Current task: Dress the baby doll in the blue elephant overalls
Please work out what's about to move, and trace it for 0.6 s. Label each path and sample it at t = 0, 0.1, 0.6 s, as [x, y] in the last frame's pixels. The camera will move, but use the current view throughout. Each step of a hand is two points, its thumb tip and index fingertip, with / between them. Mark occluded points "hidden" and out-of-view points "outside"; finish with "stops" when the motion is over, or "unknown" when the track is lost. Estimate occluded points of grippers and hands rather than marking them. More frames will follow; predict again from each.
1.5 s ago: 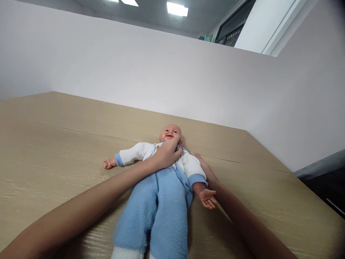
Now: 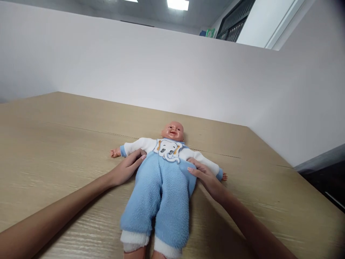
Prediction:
right hand: [188, 166]/[190, 171] [191, 165]/[191, 167] [190, 167]/[194, 165]

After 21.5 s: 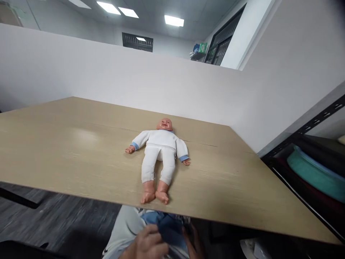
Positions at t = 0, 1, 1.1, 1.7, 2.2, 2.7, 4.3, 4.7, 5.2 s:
blue elephant overalls: [166, 229] [170, 238] [173, 217] [163, 144] [166, 142] [163, 142] [167, 136] [163, 162] [161, 176]
left hand: [164, 243]/[166, 244] [150, 214]/[159, 171] [152, 203]/[160, 181] [164, 133]/[166, 130] [167, 125]/[170, 122] [167, 129]/[171, 125] [158, 137]/[159, 138] [157, 166]/[161, 162] [153, 171]/[153, 168]
right hand: [184, 224]/[185, 222] [192, 226]/[181, 215] [186, 190]/[176, 181] [179, 132]/[182, 127] [177, 141]/[179, 136] [174, 153]/[166, 143] unknown

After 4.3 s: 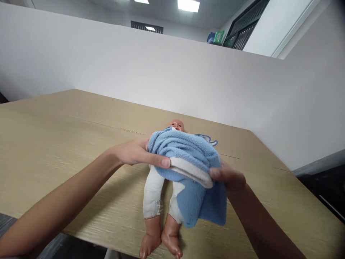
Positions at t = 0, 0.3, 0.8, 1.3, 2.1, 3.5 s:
blue elephant overalls: [186, 165] [176, 206] [171, 212] [172, 192] [165, 217] [171, 198]
left hand: [172, 169]/[171, 165] [168, 226]/[173, 204] [159, 205]/[158, 195] [159, 191]/[158, 185] [149, 217]/[149, 197] [174, 183]/[170, 172]

